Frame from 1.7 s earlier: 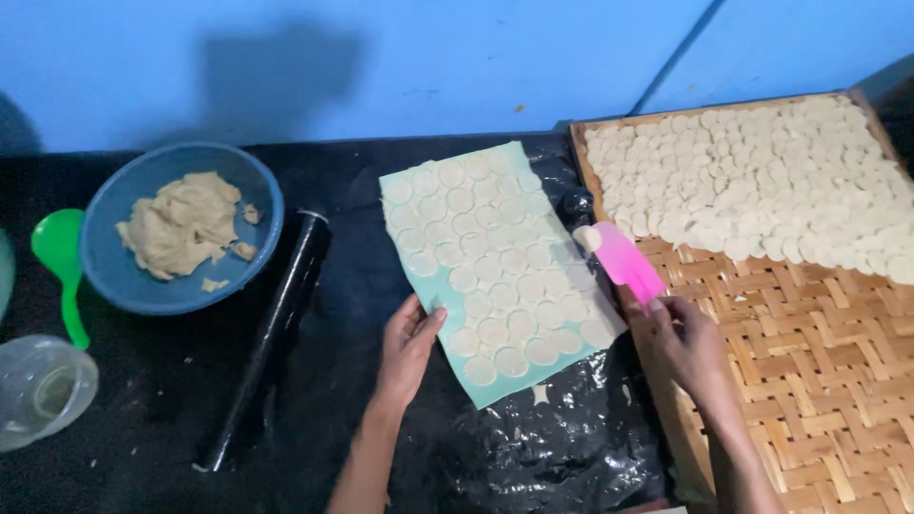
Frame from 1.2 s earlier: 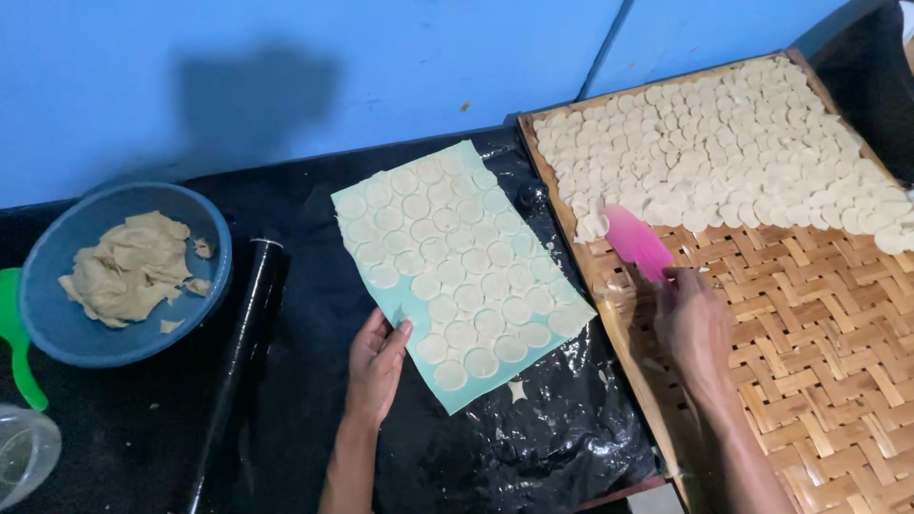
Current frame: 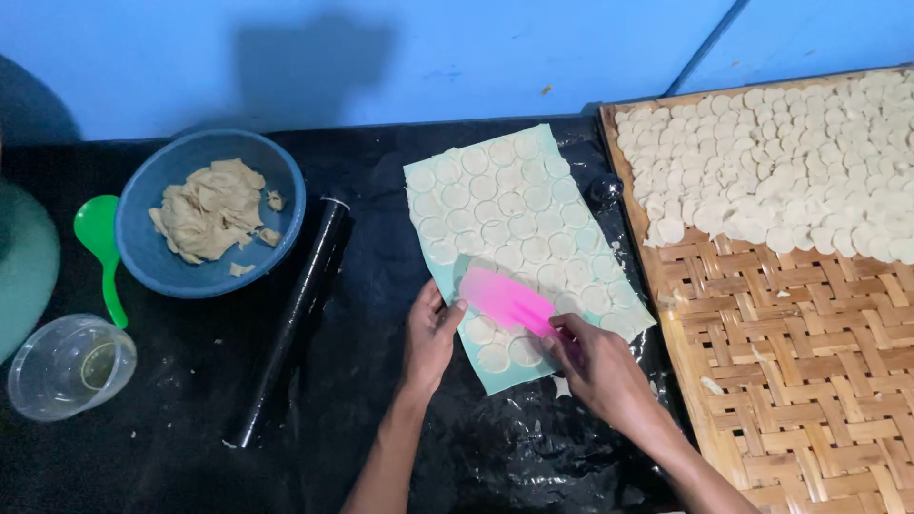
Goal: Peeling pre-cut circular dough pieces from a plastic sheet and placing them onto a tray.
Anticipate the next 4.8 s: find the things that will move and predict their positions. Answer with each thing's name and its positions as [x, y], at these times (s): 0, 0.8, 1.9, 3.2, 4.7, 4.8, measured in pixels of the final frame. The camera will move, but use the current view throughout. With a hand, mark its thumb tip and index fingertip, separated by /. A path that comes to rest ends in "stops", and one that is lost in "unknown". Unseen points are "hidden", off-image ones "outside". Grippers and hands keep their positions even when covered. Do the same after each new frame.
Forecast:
pink spatula: [511, 303] [509, 293] [496, 295] [509, 289] [457, 324] [456, 324]
left hand: [465, 303]/[456, 273] [459, 305]/[432, 273] [462, 306]/[432, 275] [443, 280]/[436, 280] [404, 280]/[452, 268] [403, 281]/[453, 268]
right hand: [547, 339]/[554, 327] [550, 328]/[554, 310] [544, 308]/[538, 294] [553, 323]/[549, 316] [500, 352]/[487, 377] [499, 353]/[486, 376]

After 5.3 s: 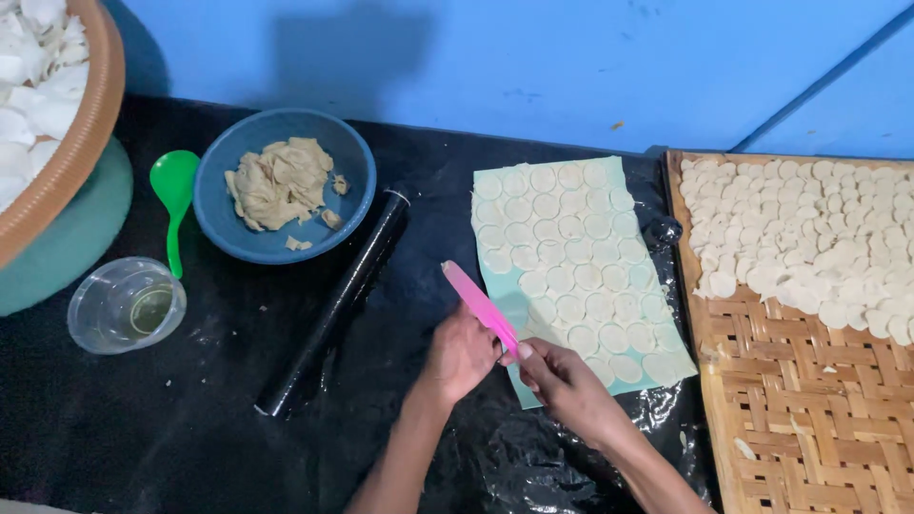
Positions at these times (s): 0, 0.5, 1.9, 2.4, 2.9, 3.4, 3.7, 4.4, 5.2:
pink spatula: [481, 307] [367, 204] [599, 327] [597, 340] [588, 337] [581, 342] [607, 344] [610, 329] [583, 319]
small dough scrap: [444, 266] [308, 169] hidden hidden hidden hidden hidden hidden hidden
left hand: [464, 309]/[482, 310] [464, 301]/[485, 285] [418, 260]/[412, 231] [413, 214]/[413, 207] [263, 172]/[258, 166] [318, 194]/[310, 150] [456, 243]/[452, 234] [491, 278]/[492, 245] [494, 291]/[501, 252]
right hand: [520, 349]/[503, 368] [429, 258]/[410, 216] [638, 382]/[640, 368] [631, 395]/[639, 380] [621, 389]/[625, 372] [619, 401]/[618, 378] [634, 402]/[644, 383] [639, 396]/[649, 370] [615, 377]/[617, 346]

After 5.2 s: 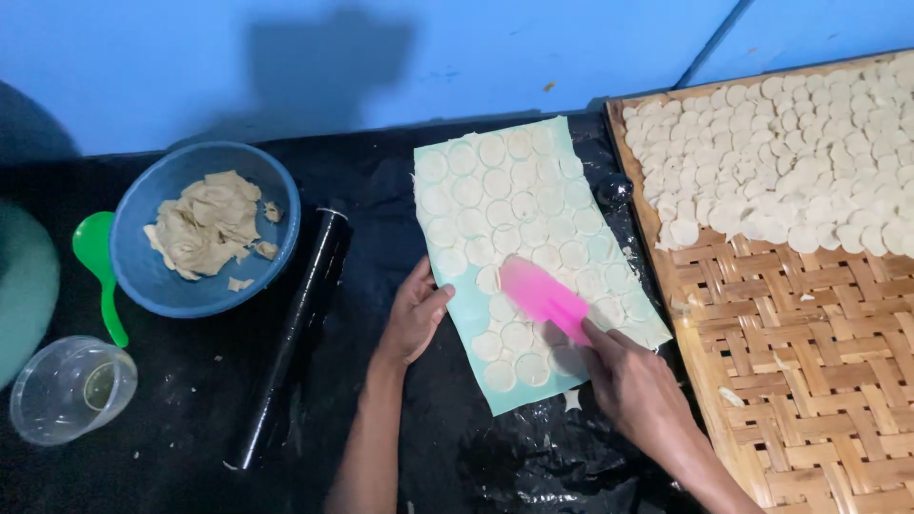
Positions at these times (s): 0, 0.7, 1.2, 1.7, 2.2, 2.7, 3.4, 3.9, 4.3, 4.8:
pink spatula: [547, 300] [529, 298] [740, 274] [780, 268] [739, 293] [595, 272] [584, 255] [577, 263] [564, 266] [578, 270]
teal plastic sheet with cut dough: [527, 263] [528, 271] [525, 261] [585, 267] [614, 272] [608, 287] [609, 291] stops
round dough piece: [490, 280] [485, 281] [713, 237] [738, 237] [725, 245] [715, 252] stops
round dough piece: [451, 263] [451, 263] [451, 263] [451, 263] [451, 263] [451, 263] [451, 263] [529, 243] stops
left hand: [455, 289]/[456, 246] [453, 293]/[457, 254] [450, 279]/[460, 248] [474, 255]/[494, 241] [503, 244]/[519, 236] [507, 257]/[523, 237] stops
right hand: [588, 354]/[587, 321] [578, 349]/[564, 331] [755, 331]/[764, 318] [794, 327]/[810, 298] [764, 371]/[780, 338] [630, 347]/[632, 304] [622, 324]/[623, 285] [615, 316]/[613, 291] [604, 319]/[593, 304] [612, 327]/[612, 299]

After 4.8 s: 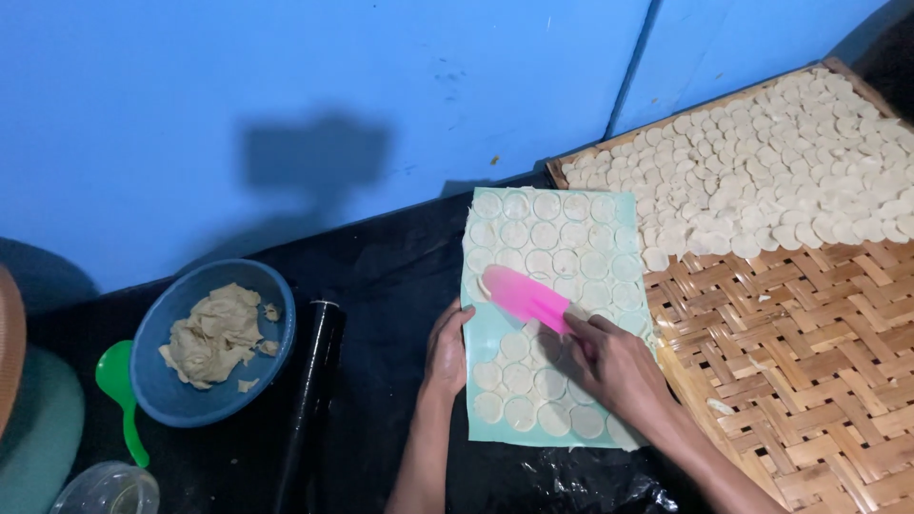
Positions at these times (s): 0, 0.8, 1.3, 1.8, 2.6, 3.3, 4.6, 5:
pink spatula: [530, 300] [557, 302] [730, 285] [736, 272] [533, 299] [526, 349] [526, 283] [521, 283]
round dough piece: [481, 286] [511, 282] [688, 252] [677, 250] stops
right hand: [571, 345]/[568, 320] [609, 356]/[597, 336] [755, 339]/[763, 324] [759, 328]/[769, 299] [564, 363]/[567, 329] [568, 407]/[567, 376] [559, 338]/[561, 310] [555, 334]/[555, 310]

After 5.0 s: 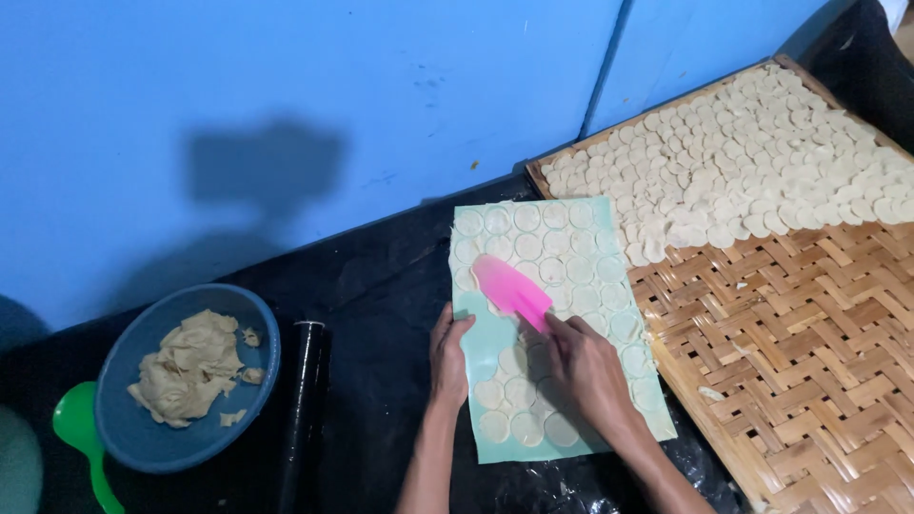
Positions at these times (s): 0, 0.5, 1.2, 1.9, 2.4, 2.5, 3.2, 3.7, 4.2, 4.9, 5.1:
pink spatula: [513, 291] [512, 293] [617, 294] [709, 271] [732, 269] [704, 277] [553, 269] [560, 280] [530, 312] [562, 280] [558, 274]
teal plastic sheet with cut dough: [551, 328] [552, 327] [543, 328] [561, 332] [557, 339] [558, 344] [564, 344] stops
round dough piece: [467, 278] [469, 276] [582, 258] [679, 237] [673, 249] stops
left hand: [469, 315]/[478, 301] [475, 326]/[480, 312] [475, 324]/[482, 296] [489, 318]/[503, 296] [487, 321]/[498, 296] [485, 324]/[496, 300] [484, 337]/[498, 316] stops
right hand: [550, 339]/[547, 315] [548, 337]/[545, 316] [652, 355]/[638, 343] [724, 308]/[728, 301] [746, 319]/[758, 304] [722, 336]/[732, 313] [597, 335]/[591, 295] [598, 340]/[598, 309] [575, 364]/[569, 329] [601, 337]/[600, 310] [595, 328]/[592, 301]

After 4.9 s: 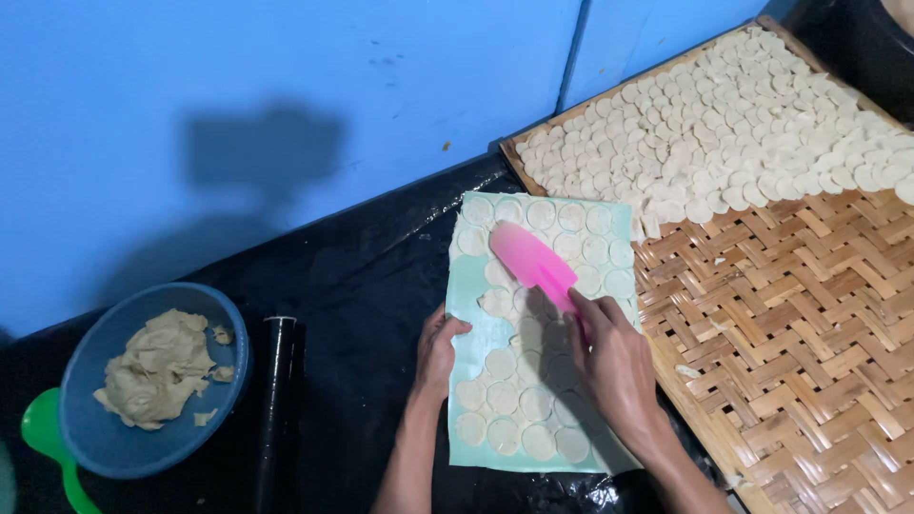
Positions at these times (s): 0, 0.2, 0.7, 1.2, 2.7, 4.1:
pink spatula: [533, 264] [528, 258] [527, 270] [533, 263] [651, 265] [540, 243]
round dough piece: [471, 240] [471, 240] [471, 240] [471, 240] [624, 229] [654, 232]
right hand: [574, 322]/[573, 293] [567, 313]/[564, 284] [569, 320]/[570, 294] [569, 317]/[569, 291] [686, 328]/[674, 314] [574, 292]/[576, 270]

